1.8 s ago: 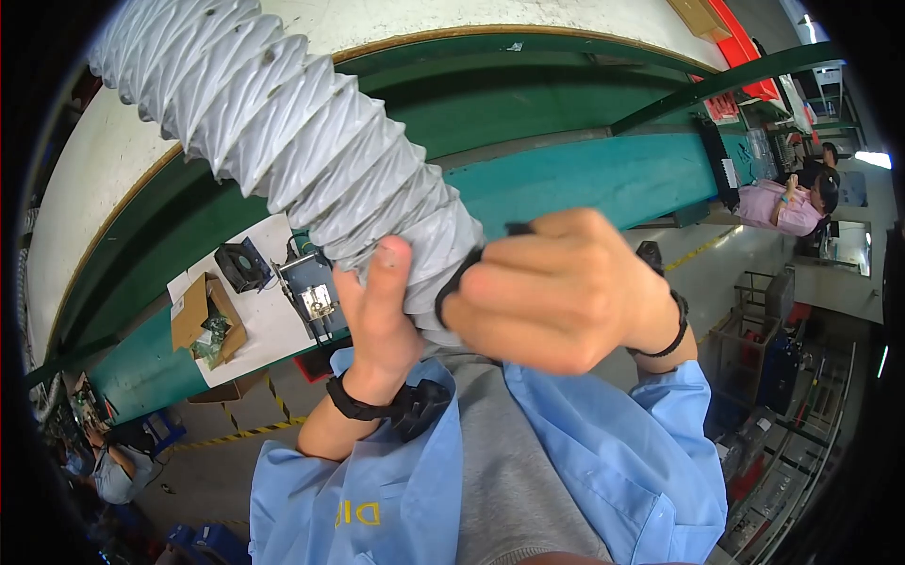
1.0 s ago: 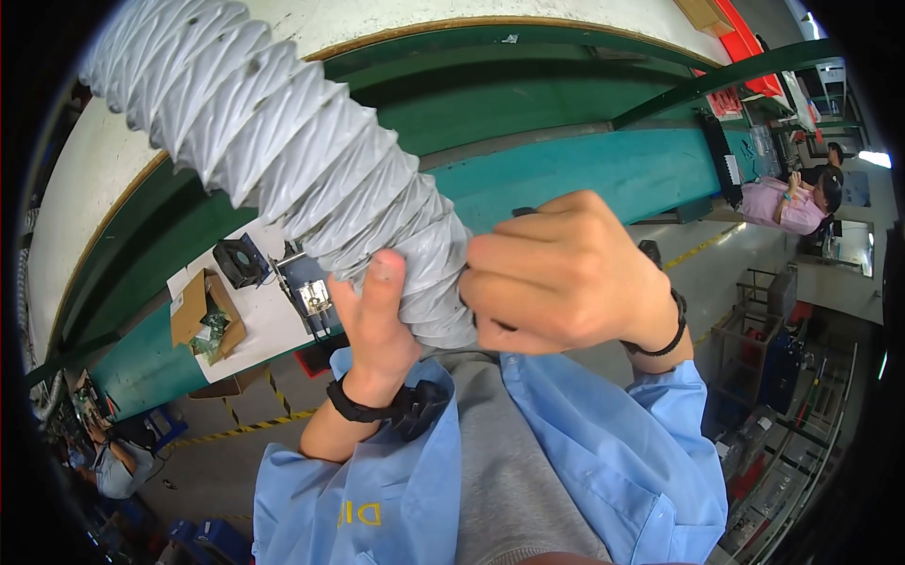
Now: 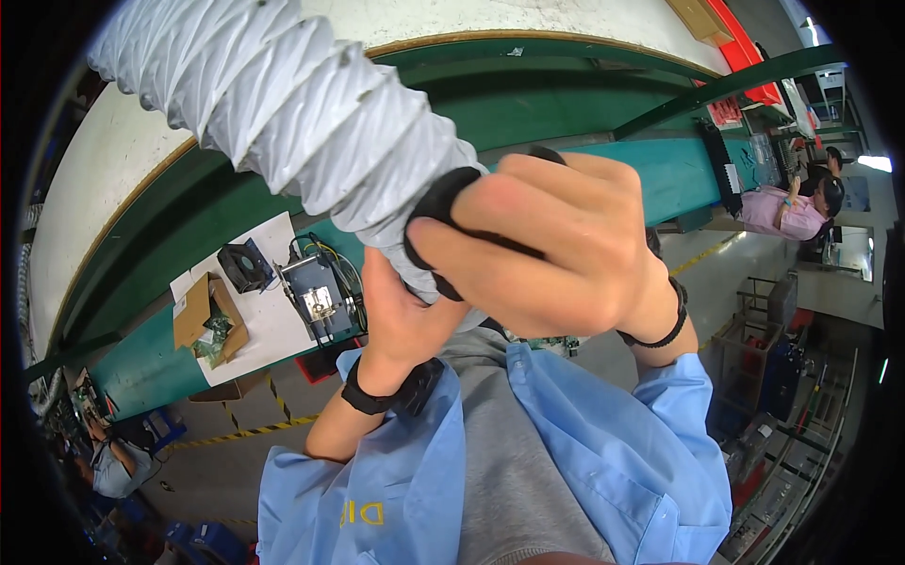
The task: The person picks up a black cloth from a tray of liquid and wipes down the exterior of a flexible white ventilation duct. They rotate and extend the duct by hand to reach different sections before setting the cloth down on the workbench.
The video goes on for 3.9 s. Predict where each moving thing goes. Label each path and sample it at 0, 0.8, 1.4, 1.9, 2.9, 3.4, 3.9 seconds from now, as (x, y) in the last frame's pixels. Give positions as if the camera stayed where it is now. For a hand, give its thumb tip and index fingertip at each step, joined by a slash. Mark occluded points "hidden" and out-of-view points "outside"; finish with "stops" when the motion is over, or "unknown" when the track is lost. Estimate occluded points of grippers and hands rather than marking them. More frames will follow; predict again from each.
flexible white ventilation duct: (337, 134) (336, 139) (336, 105) (370, 123) (368, 155) (373, 131) (307, 137)
black cloth: (450, 205) (453, 219) (403, 237) (451, 313) (518, 278) (514, 204) (367, 290)
left hand: (466, 272)/(418, 201) (353, 258)/(356, 173) (429, 246)/(361, 168) (414, 296)/(377, 197) (375, 307)/(393, 213) (439, 285)/(400, 215) (422, 292)/(380, 221)
right hand: (490, 253)/(454, 223) (476, 205)/(452, 194) (425, 263)/(409, 249) (462, 284)/(457, 274) (494, 263)/(487, 242) (472, 285)/(437, 289) (434, 296)/(387, 289)

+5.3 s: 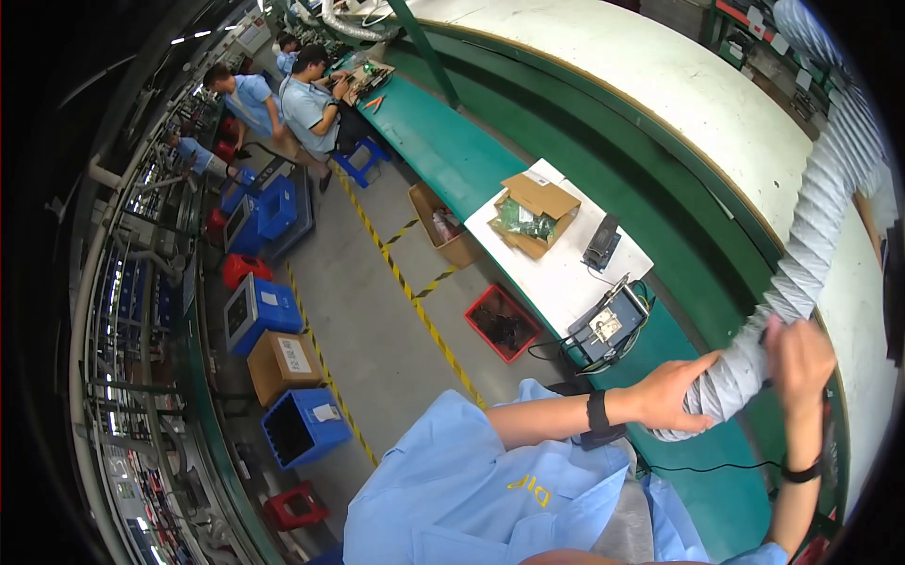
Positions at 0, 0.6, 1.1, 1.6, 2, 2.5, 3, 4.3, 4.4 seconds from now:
flexible white ventilation duct: (799, 275) (819, 268) (749, 314) (768, 316) (796, 329) (790, 356) (800, 349) (800, 323) (798, 321)
black cloth: (771, 339) (788, 324) (801, 294) (786, 372) (799, 411) (790, 442) (770, 414) (788, 401) (786, 397)
left hand: (705, 426)/(723, 350) (709, 428)/(730, 356) (700, 416)/(716, 345) (713, 359)/(720, 343) (745, 359)/(757, 344) (744, 372)/(754, 366) (747, 371)/(763, 369) (755, 345)/(770, 348) (754, 344)/(768, 347)
right hand: (776, 323)/(787, 351) (795, 305)/(805, 331) (795, 271)/(812, 276) (783, 367)/(795, 355) (797, 416)/(810, 394) (789, 449)/(805, 433) (758, 426)/(775, 402) (785, 404)/(793, 399) (783, 402)/(791, 396)

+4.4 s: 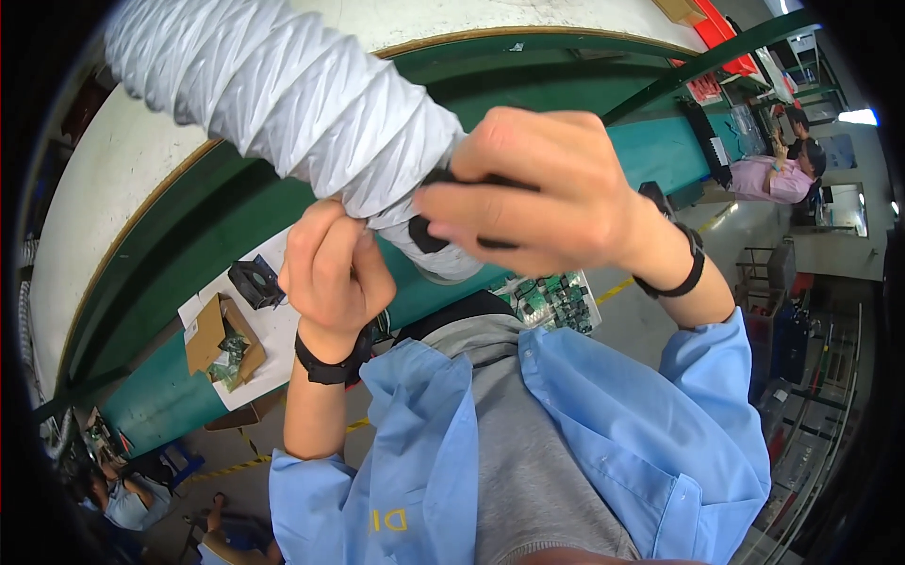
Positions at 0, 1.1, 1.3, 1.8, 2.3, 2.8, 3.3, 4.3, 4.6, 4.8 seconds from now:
flexible white ventilation duct: (346, 124) (292, 149) (294, 172) (285, 152) (313, 150) (298, 166) (301, 148) (314, 184) (263, 230) (303, 166)
black cloth: (445, 198) (440, 240) (481, 200) (442, 280) (508, 231) (524, 173) (470, 223) (530, 149) (431, 189) (533, 180)
left hand: (354, 218)/(356, 207) (304, 233)/(351, 189) (286, 239)/(328, 179) (285, 245)/(338, 197) (284, 236)/(331, 170) (260, 251)/(353, 178) (310, 263)/(346, 200) (322, 278)/(355, 198) (257, 345)/(322, 203) (310, 241)/(332, 182)
right hand: (457, 197)/(445, 194) (418, 239)/(435, 231) (463, 186)/(477, 181) (437, 268)/(441, 255) (458, 226)/(463, 212) (473, 178)/(484, 167) (443, 222)/(448, 207) (473, 155)/(481, 122) (453, 213)/(446, 201) (465, 182)/(480, 153)

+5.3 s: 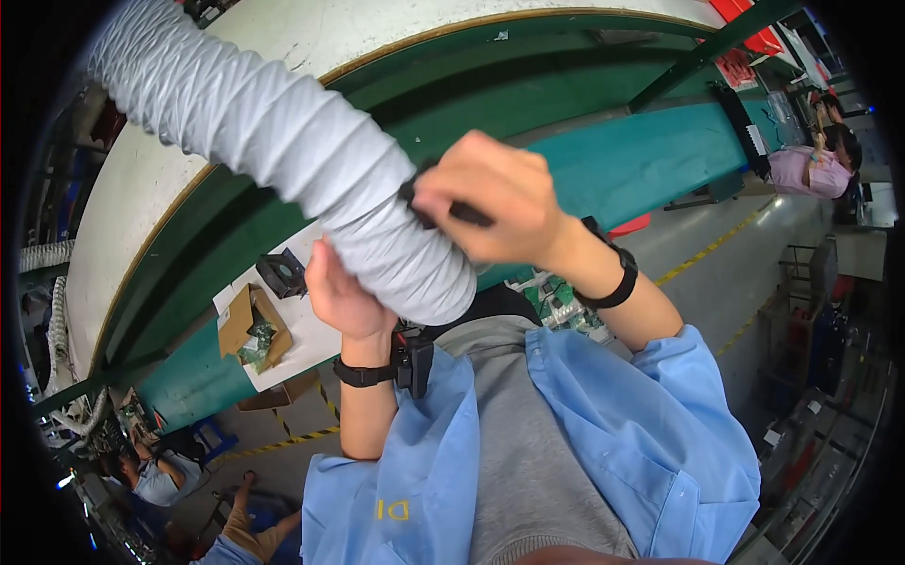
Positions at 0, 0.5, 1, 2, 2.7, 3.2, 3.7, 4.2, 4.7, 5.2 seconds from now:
flexible white ventilation duct: (318, 153) (340, 185) (398, 139) (384, 98) (363, 104) (323, 120) (309, 106) (353, 69) (357, 94) (328, 102)
black cloth: (452, 206) (461, 199) (488, 184) (458, 62) (455, 72) (429, 114) (417, 142) (476, 120) (481, 146) (488, 153)
left hand: (317, 243)/(346, 192) (388, 283)/(395, 214) (514, 239)/(437, 188) (501, 258)/(402, 196) (326, 160)/(323, 122) (343, 184)/(334, 122) (462, 222)/(392, 184) (469, 240)/(427, 186) (444, 178)/(399, 113) (439, 167)/(382, 134)
right hand: (424, 207)/(423, 196) (457, 184)/(459, 171) (437, 220)/(461, 147) (372, 70)/(397, 36) (365, 86)/(402, 66) (367, 132)/(390, 108) (371, 156)/(380, 91) (419, 175)/(424, 91) (457, 189)/(421, 130) (470, 147)/(479, 117)

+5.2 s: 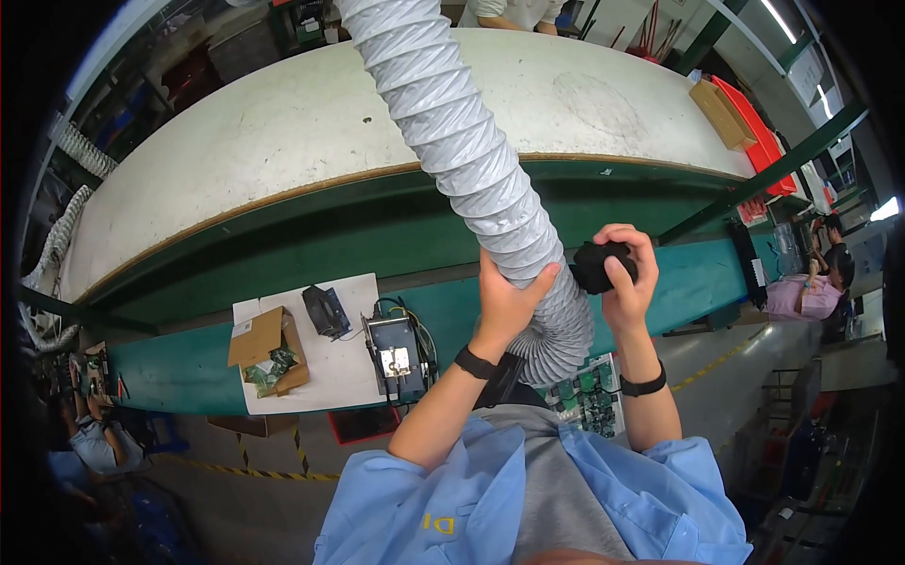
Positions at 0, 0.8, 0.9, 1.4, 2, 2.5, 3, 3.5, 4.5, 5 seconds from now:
flexible white ventilation duct: (478, 177) (472, 178) (472, 172) (459, 168) (549, 129) (509, 178) (488, 181) (486, 195) (489, 208) (496, 238)
black cloth: (601, 267) (589, 279) (590, 292) (597, 270) (635, 221) (579, 236) (565, 333) (573, 271) (572, 301) (604, 350)
left hand: (556, 267)/(510, 222) (503, 215)/(484, 193) (500, 206)/(485, 184) (517, 282)/(505, 223) (585, 293)/(550, 234) (527, 283)/(518, 230) (507, 268)/(499, 245) (493, 261)/(493, 241) (503, 275)/(486, 238) (486, 290)/(492, 241)
right hand: (591, 259)/(600, 238) (563, 306)/(591, 285) (561, 293)/(602, 263) (548, 288)/(582, 230) (601, 229)/(591, 179) (549, 230)/(542, 205) (549, 335)/(559, 308) (588, 306)/(579, 286) (585, 324)/(587, 320) (578, 348)/(585, 334)

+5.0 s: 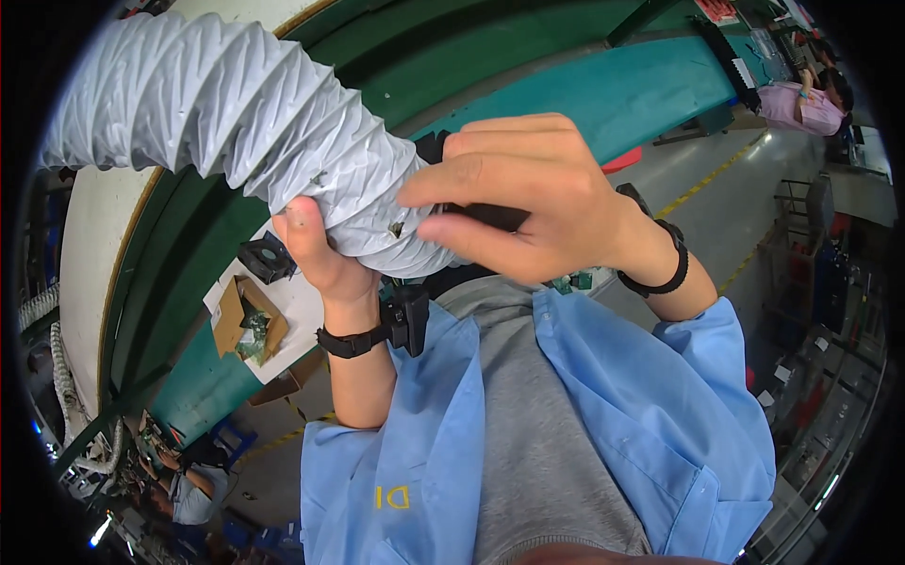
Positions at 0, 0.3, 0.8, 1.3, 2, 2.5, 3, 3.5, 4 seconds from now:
flexible white ventilation duct: (283, 127) (287, 136) (292, 131) (281, 106) (287, 117) (294, 120) (291, 104) (365, 62) (288, 136)
black cloth: (474, 212) (445, 150) (440, 153) (361, 188) (418, 139) (456, 125) (427, 105) (414, 123) (420, 127)
left hand: (279, 203)/(302, 126) (281, 204)/(310, 127) (293, 215)/(322, 124) (305, 197)/(314, 142) (318, 177)/(312, 139) (329, 198)/(316, 150) (414, 179)/(356, 144) (448, 164)/(367, 144) (334, 210)/(343, 164)
right hand: (431, 221)/(417, 203) (433, 235)/(415, 224) (451, 236)/(442, 233) (427, 206)/(425, 180) (439, 122)/(416, 120) (432, 125)/(415, 112) (420, 124)/(399, 98) (436, 126)/(408, 127) (407, 115)/(387, 102)

